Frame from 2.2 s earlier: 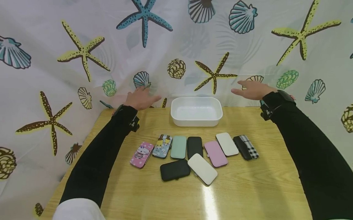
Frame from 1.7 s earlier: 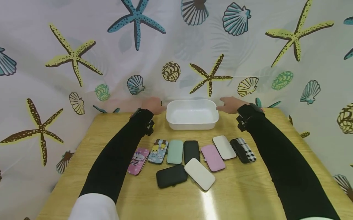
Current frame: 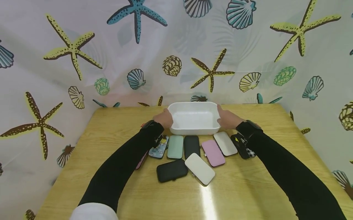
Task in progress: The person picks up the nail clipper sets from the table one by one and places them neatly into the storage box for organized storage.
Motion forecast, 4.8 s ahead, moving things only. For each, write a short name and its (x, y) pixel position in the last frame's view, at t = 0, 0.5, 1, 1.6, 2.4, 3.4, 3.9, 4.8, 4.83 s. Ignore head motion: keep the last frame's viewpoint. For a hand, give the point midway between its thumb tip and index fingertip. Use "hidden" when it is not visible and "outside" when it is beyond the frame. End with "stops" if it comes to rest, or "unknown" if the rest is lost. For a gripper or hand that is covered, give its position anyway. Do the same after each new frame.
black plaid nail clipper case: (243, 147) (243, 147) (243, 147) (243, 143) (213, 112) (208, 122) stops
right hand: (217, 111) (217, 112) (230, 135) (237, 142) (208, 111) (205, 122) (203, 121) (195, 171) (195, 172)

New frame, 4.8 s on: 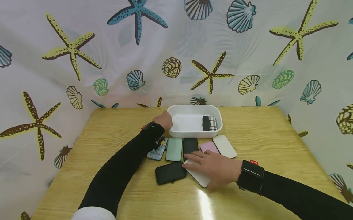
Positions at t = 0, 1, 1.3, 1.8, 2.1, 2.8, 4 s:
white-backed cartoon nail clipper case: (199, 173) (194, 151) (194, 123) (190, 117) (191, 121) (192, 125) (193, 126)
right hand: (194, 174) (189, 151) (188, 127) (186, 117) (189, 121) (192, 124) (190, 125)

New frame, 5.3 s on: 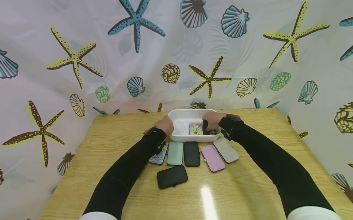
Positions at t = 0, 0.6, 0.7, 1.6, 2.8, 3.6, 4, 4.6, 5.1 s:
plain pink nail clipper case: (213, 158) (213, 158) (213, 158) (213, 158) (209, 159) (185, 119) (180, 125) (179, 128) (179, 129)
right hand: (205, 126) (194, 127) (193, 127) (200, 133) (203, 157) (181, 120) (177, 125) (176, 128) (177, 129)

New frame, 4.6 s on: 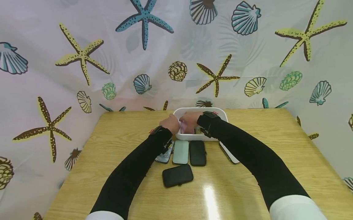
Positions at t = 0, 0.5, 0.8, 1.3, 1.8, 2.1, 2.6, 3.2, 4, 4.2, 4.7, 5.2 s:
white-backed cartoon nail clipper case: (230, 153) (230, 153) (230, 153) (230, 153) (230, 153) (236, 151) (234, 152) (232, 153) (221, 124) (218, 120) (212, 121) (214, 121)
right hand: (182, 127) (182, 128) (185, 126) (209, 126) (230, 139) (227, 147) (227, 151) (224, 154) (214, 127) (211, 122) stops

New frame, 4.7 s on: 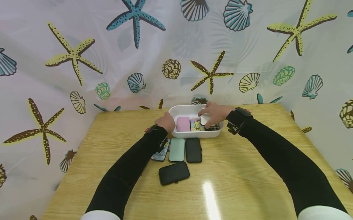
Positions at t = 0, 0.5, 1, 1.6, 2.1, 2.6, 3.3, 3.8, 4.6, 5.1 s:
right hand: (202, 121) (204, 119) (208, 122) (203, 124) (204, 125) (205, 124) (194, 139) (191, 152) (194, 157) (191, 154)

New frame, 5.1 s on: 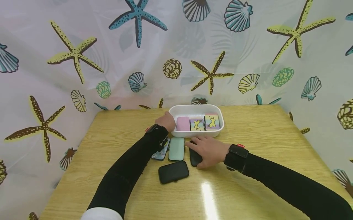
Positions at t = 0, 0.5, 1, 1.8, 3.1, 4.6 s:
plain black nail clipper case: (196, 154) (194, 150) (193, 122) stops
right hand: (191, 153) (190, 149) (189, 124) (191, 123) stops

